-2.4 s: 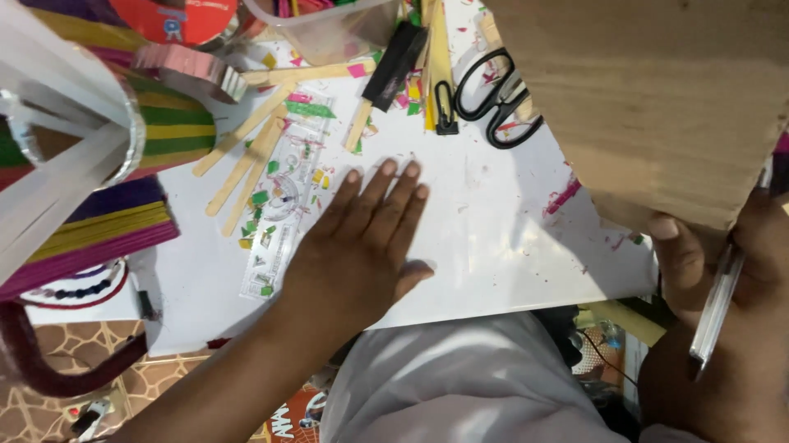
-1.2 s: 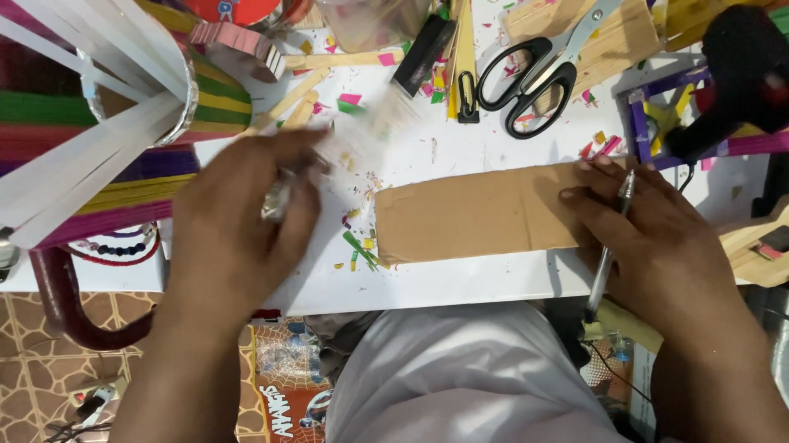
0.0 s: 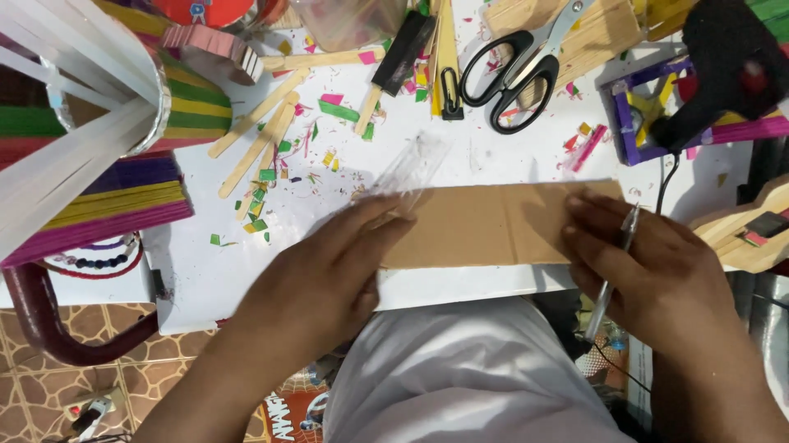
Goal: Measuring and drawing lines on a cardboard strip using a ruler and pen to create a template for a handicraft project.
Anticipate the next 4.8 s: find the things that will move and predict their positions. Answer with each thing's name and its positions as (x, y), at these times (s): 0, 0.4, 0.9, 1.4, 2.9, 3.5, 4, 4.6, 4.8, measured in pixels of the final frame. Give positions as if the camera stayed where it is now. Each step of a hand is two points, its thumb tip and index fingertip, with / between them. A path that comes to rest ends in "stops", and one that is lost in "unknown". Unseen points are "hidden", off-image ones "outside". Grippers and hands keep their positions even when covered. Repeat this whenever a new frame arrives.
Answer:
brown cardboard strip: (496, 225) (504, 209) (466, 221) (489, 208) (487, 190) (489, 186) stops
clear plastic ruler: (376, 209) (372, 210) (388, 257) (393, 244) (397, 201) (396, 204) (388, 200) (378, 200) (377, 200)
clear ballpoint pen with black ends: (613, 273) (611, 256) (576, 256) (596, 252) (552, 236) (552, 223) (555, 219) stops
left hand: (362, 280)/(406, 217) (355, 245)/(368, 197) (385, 257)/(385, 258) (398, 255)/(398, 256) (388, 232)/(398, 216) (407, 265)/(379, 189) (394, 263)/(382, 147) (390, 265)/(367, 144) (387, 267)/(371, 152)
right hand: (579, 249)/(566, 227) (569, 222)/(577, 211) (550, 235)/(545, 217) (564, 225)/(566, 210) (505, 240)/(502, 192) (503, 229)/(510, 184) (502, 222)/(515, 178) stops

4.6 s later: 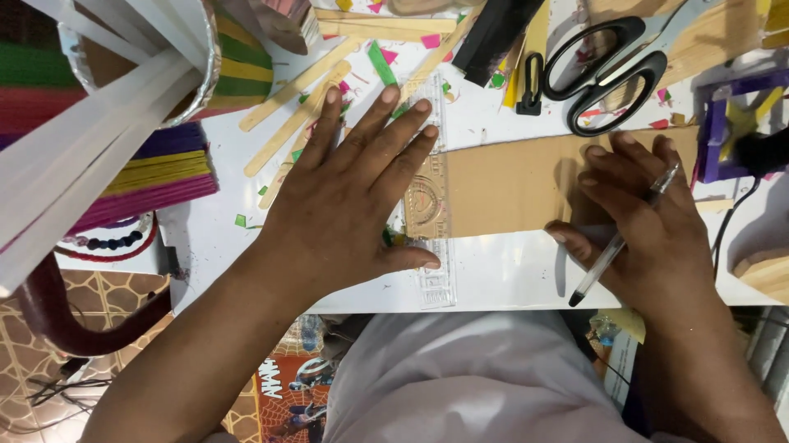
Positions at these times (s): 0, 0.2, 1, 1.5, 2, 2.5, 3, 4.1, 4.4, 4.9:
clear ballpoint pen with black ends: (625, 234) (625, 234) (623, 234) (624, 233) (628, 237) (578, 235) (574, 178) (557, 179) stops
left hand: (435, 267)/(431, 131) (432, 269)/(433, 141) (429, 268)/(434, 146) (428, 270)/(429, 149) (425, 267)/(436, 169) (428, 265)/(438, 169) (425, 267)/(432, 180) stops
right hand: (554, 233)/(587, 187) (555, 233)/(585, 182) (553, 233)/(590, 185) (553, 234)/(590, 186) (568, 241)/(578, 178) (485, 212)/(468, 196) (472, 184)/(475, 167) (465, 169)/(467, 154) (466, 176)/(468, 161) (466, 179)/(469, 165)

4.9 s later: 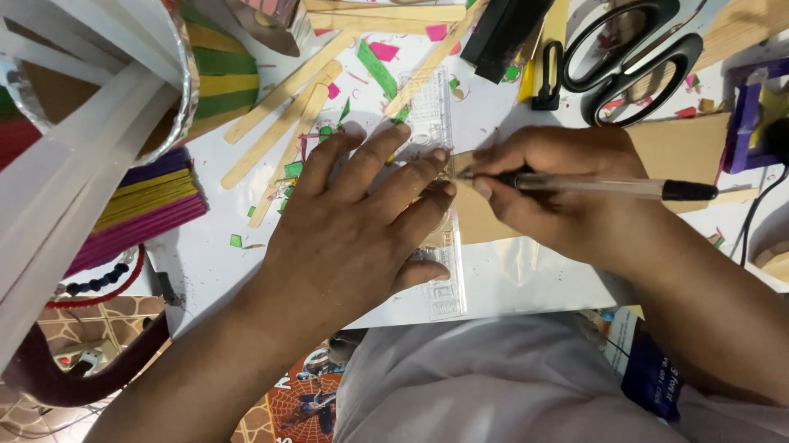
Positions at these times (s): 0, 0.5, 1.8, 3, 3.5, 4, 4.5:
clear ballpoint pen with black ends: (587, 183) (588, 193) (571, 232) (588, 178) (592, 169) (582, 212) (568, 233)
right hand: (479, 185)/(481, 170) (477, 193)/(475, 182) (467, 232)/(474, 231) (479, 178)/(481, 165) (480, 172)/(483, 153) (473, 215)/(471, 213) (464, 239)/(475, 241)

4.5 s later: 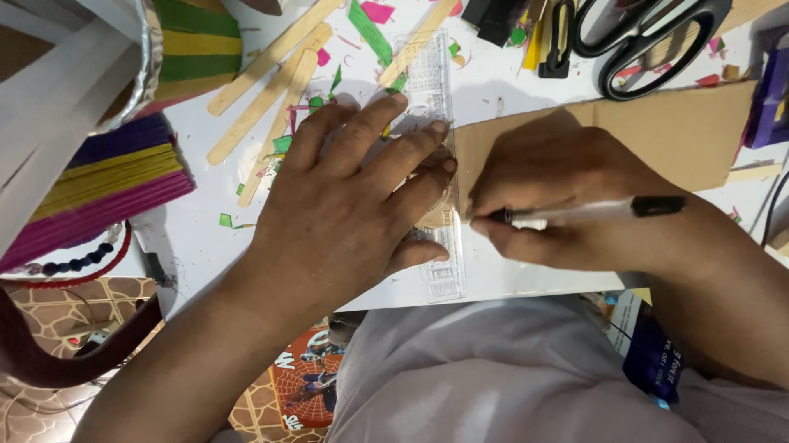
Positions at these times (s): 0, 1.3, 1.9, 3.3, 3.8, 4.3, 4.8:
brown cardboard strip: (579, 154) (579, 154) (579, 154) (598, 177) (591, 184) stops
clear plastic ruler: (436, 167) (382, 164) (382, 160) (400, 128) (554, 192) (651, 131) (579, 151)
clear ballpoint pen with black ends: (577, 212) (626, 144) (613, 182) (565, 226) (669, 192) (718, 173) (776, 150)
left hand: (439, 262)/(442, 165) (437, 175)/(437, 193) (397, 132)/(405, 143) (394, 166)/(408, 92) (524, 229)/(541, 216) (400, 102)/(419, 91) (455, 205)/(500, 195)
right hand: (464, 218)/(475, 221) (499, 158)/(500, 148) (485, 203)/(471, 190) (537, 234)/(511, 200) (580, 196)/(612, 139) outside (706, 81)/(754, 29)

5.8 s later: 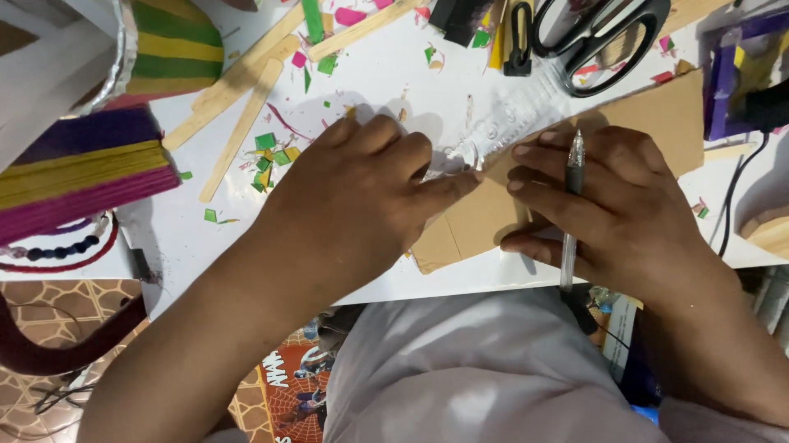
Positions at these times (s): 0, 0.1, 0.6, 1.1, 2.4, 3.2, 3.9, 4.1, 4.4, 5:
clear plastic ruler: (462, 160) (463, 159) (458, 164) (465, 149) (453, 169) (452, 176) (450, 176) (449, 172) stops
clear ballpoint pen with black ends: (571, 215) (567, 217) (561, 212) (559, 204) (552, 212) stops
left hand: (420, 198)/(464, 176) (419, 193)/(465, 172) (424, 220)/(457, 171) (429, 199)/(459, 158) (411, 232)/(444, 175) (406, 237)/(438, 178) (402, 238)/(430, 186) (405, 223)/(438, 182) (404, 208)/(442, 171) (403, 206)/(442, 171)
right hand: (500, 243)/(518, 184) (495, 250)/(515, 184) (491, 257)/(508, 182) (483, 245)/(507, 171) (481, 250)/(499, 175) (479, 243)/(497, 179) (480, 243)/(493, 177) (475, 247)/(494, 176) stops

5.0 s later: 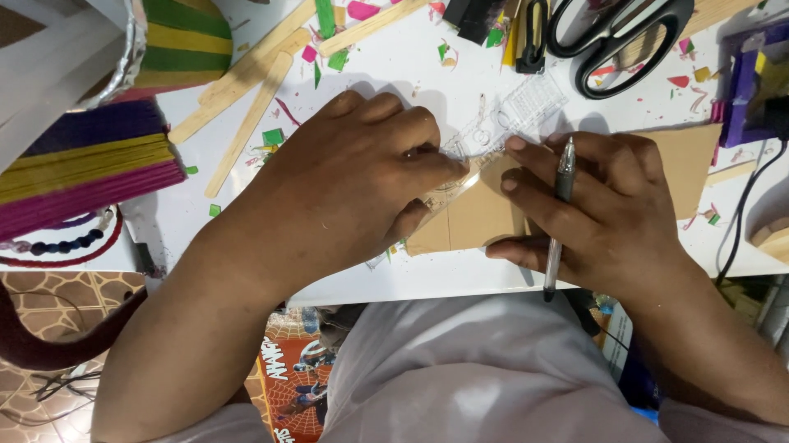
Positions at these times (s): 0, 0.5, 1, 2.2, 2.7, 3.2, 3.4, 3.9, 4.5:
clear ballpoint pen with black ends: (558, 219) (563, 219) (565, 219) (563, 220) (556, 224) (555, 221) (557, 222) (556, 223) (642, 257)
left hand: (413, 208)/(454, 175) (423, 214)/(450, 184) (428, 213)/(455, 186) (421, 222)/(440, 191) (417, 222)/(436, 198) (418, 223)/(434, 209) (415, 223)/(435, 210) (416, 224)/(438, 209) (421, 223)/(440, 206)
right hand: (481, 252)/(507, 181) (484, 253)/(508, 181) (485, 255)/(511, 186) (487, 248)/(511, 184) (488, 248)/(502, 189) (488, 248)/(503, 187) (487, 247)/(503, 189) (486, 247)/(503, 189) (544, 233)/(514, 208)

